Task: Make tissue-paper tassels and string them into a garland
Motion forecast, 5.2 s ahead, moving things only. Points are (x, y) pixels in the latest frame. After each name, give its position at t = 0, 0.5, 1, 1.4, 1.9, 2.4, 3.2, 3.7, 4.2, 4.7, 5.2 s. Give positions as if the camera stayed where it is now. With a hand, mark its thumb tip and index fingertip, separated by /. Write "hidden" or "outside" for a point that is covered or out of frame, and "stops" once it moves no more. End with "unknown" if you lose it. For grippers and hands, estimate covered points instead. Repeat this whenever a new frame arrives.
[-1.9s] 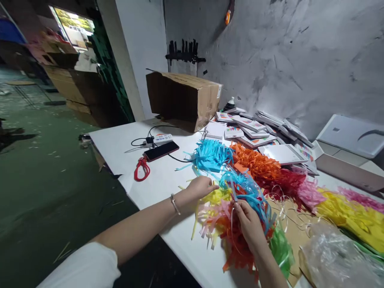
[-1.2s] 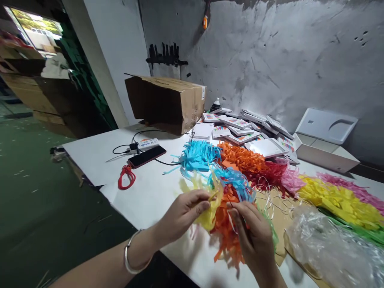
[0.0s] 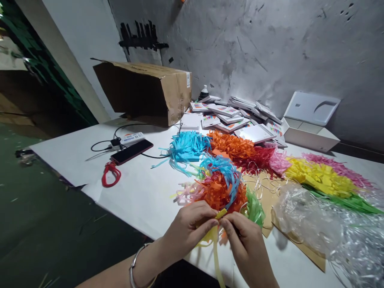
yellow tissue tassel: (210, 237) (208, 240) (193, 227) (205, 250) (209, 257) stops
pink tissue tassel: (191, 193) (191, 193) (191, 193) (191, 193) (198, 191) (193, 161) (212, 230) (214, 228) (215, 220) (207, 209) (206, 210)
thin metal needle: hidden hidden hidden (274, 198) hidden hidden (223, 217) (224, 215) (224, 214) (223, 220) (222, 220)
left hand: (217, 220)/(220, 222) (215, 218)/(217, 223) (217, 224)/(222, 227) (224, 224)/(228, 221) (212, 174)/(212, 175) (181, 147)/(177, 148) (217, 207)/(216, 209) (218, 209)/(217, 211) (218, 211)/(216, 210) (216, 211)/(214, 213) (216, 213)/(212, 216)
right hand: (224, 222)/(221, 235) (222, 231)/(217, 230) (222, 218)/(220, 231) (264, 202)/(260, 205) (210, 200)/(205, 204) (226, 195)/(223, 200) (227, 228)/(219, 225) (229, 227)/(221, 221) (229, 228)/(222, 224) (226, 231)/(219, 230) (227, 231)/(219, 234)

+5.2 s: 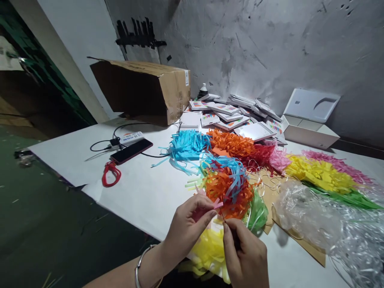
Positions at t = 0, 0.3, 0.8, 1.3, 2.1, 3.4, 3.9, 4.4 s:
pink tissue tassel: (207, 208) (206, 210) (209, 212) (213, 211) (211, 216) (305, 241) (255, 234) (255, 234)
red tissue tassel: hidden hidden hidden hidden hidden hidden (232, 176) (211, 191)
light blue tissue tassel: (230, 171) (230, 171) (230, 171) (230, 171) (230, 171) (230, 171) (225, 164) (213, 165)
left hand: (217, 211)/(213, 213) (215, 213)/(212, 216) (216, 221)/(216, 225) (219, 222)/(222, 223) (218, 227)/(223, 228) (284, 250)/(295, 252) (218, 163)/(223, 164) (204, 169)/(201, 175)
right hand: (228, 228)/(220, 231) (226, 232)/(219, 236) (225, 230)/(221, 236) (226, 228)/(219, 229) (223, 227)/(220, 217) unknown

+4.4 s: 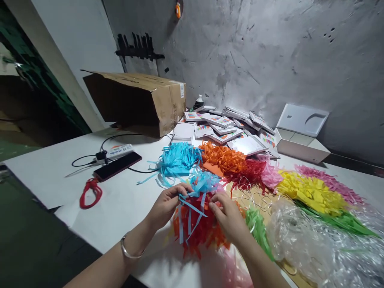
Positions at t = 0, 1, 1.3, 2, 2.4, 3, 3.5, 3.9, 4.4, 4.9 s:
pink tissue tassel: (233, 268) (233, 268) (233, 268) (233, 268) (233, 268) (233, 268) (233, 268) (252, 263) (267, 277) (267, 277)
red tissue tassel: (195, 220) (200, 237) (204, 243) (211, 251) (214, 253) (213, 256) (222, 252) (236, 244) (266, 251) (264, 250)
light blue tissue tassel: (198, 192) (196, 182) stops
thin white ribbon: hidden hidden hidden hidden hidden hidden (198, 210) (216, 225) (259, 283) (286, 251)
left hand: (189, 195)/(186, 201) (205, 225)/(206, 217) (208, 233)/(208, 224) (208, 242)/(216, 243) (215, 253)/(220, 250) (220, 243)/(218, 240) (175, 186)/(170, 190) (191, 208)/(189, 212) (237, 255)/(248, 244) (230, 225)/(248, 218)
right hand: (210, 203)/(208, 210) (239, 222)/(235, 229) (225, 238)/(219, 239) (222, 240)/(219, 250) (221, 242)/(217, 242) (218, 253)/(214, 261) (256, 247)/(250, 245) (263, 251)/(260, 228) outside outside

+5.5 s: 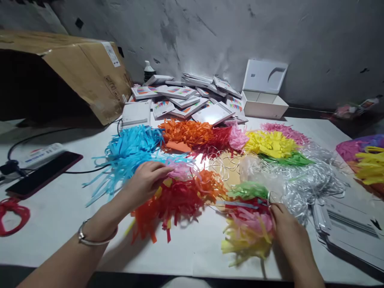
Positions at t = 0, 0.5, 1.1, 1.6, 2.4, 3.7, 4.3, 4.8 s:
yellow tissue tassel: (246, 244) (230, 253) (258, 250) stops
pink tissue tassel: (253, 222) (238, 229) (260, 231) stops
blue tissue tassel: hidden hidden hidden (170, 162) (170, 162) (168, 145) (191, 221) (185, 245)
orange tissue tassel: (210, 184) (210, 184) (210, 184) (210, 184) (208, 185) (203, 187) stops
green tissue tassel: (249, 191) (231, 193) (241, 194) stops
thin metal needle: hidden hidden hidden hidden (213, 214) (208, 208) (209, 212) (210, 216)
left hand: (165, 176)/(176, 172) (161, 195)/(173, 188) (140, 185)/(150, 180) (177, 201)/(192, 197) (206, 173)/(209, 178) (165, 147)/(169, 146) (201, 234)/(207, 203) (199, 220)/(202, 221)
right hand: (269, 213)/(264, 212) (224, 228)/(219, 223) (213, 203)/(209, 208) (216, 201)/(211, 208) (219, 218)/(212, 215) (213, 215)/(207, 213) (215, 218)/(206, 220) (213, 227)/(204, 232)

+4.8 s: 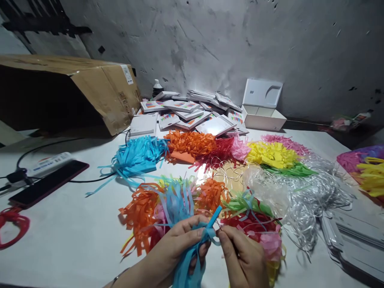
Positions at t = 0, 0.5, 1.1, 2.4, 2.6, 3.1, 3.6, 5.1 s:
blue tissue tassel: (193, 256) (188, 261) (187, 258) (198, 241) (200, 241) (188, 281) (178, 282) (261, 252)
orange tissue tassel: (211, 194) (211, 194) (211, 194) (213, 195) (215, 191) (200, 258) (201, 265) (273, 220)
thin metal needle: (218, 226) (218, 227) hidden hidden hidden (223, 224) hidden (204, 224)
left hand: (208, 228)/(210, 231) (207, 232)/(207, 233) (210, 246)/(213, 255) (221, 177)/(219, 172) (216, 171)/(216, 171) (212, 219)/(211, 219) (218, 237)/(216, 248) (189, 201)/(188, 209)
right hand: (221, 237)/(212, 243) (221, 238)/(213, 242) (211, 242)/(208, 223) (244, 228)/(236, 226) (247, 229)/(240, 224) (228, 241)/(221, 227) (223, 236)/(215, 229) (212, 234)/(204, 227)

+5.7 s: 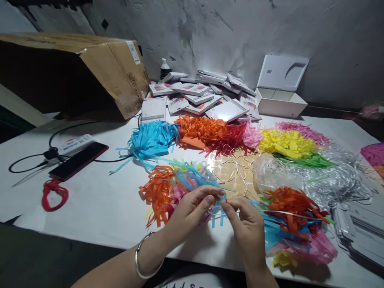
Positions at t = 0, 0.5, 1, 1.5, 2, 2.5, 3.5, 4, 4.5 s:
light blue tissue tassel: (201, 180) (201, 180) (201, 180) (208, 190) (165, 151) (162, 165) stops
pale green tissue tassel: hidden hidden hidden (182, 169) (182, 169) (204, 171) (194, 169) (186, 171) (187, 175)
thin metal needle: (223, 198) (264, 190) (380, 191) (240, 200) (232, 200) (227, 207) (213, 197) hidden hidden
thin white ribbon: (252, 210) (235, 211) (264, 230) (225, 239) (223, 237) (223, 240) (256, 215) (188, 257) hidden
left hand: (217, 197)/(223, 195) (212, 208)/(211, 218) (184, 251)/(181, 264) (207, 182)/(210, 189) (155, 153)/(161, 149) (191, 170)/(200, 169) unknown
right hand: (223, 204)/(221, 211) (258, 198)/(257, 201) (343, 195)/(346, 197) (244, 208)/(241, 217) (235, 209)/(232, 213) (231, 214)/(226, 219) (215, 203)/(211, 207) (185, 164)/(183, 168) (196, 173)/(191, 176)

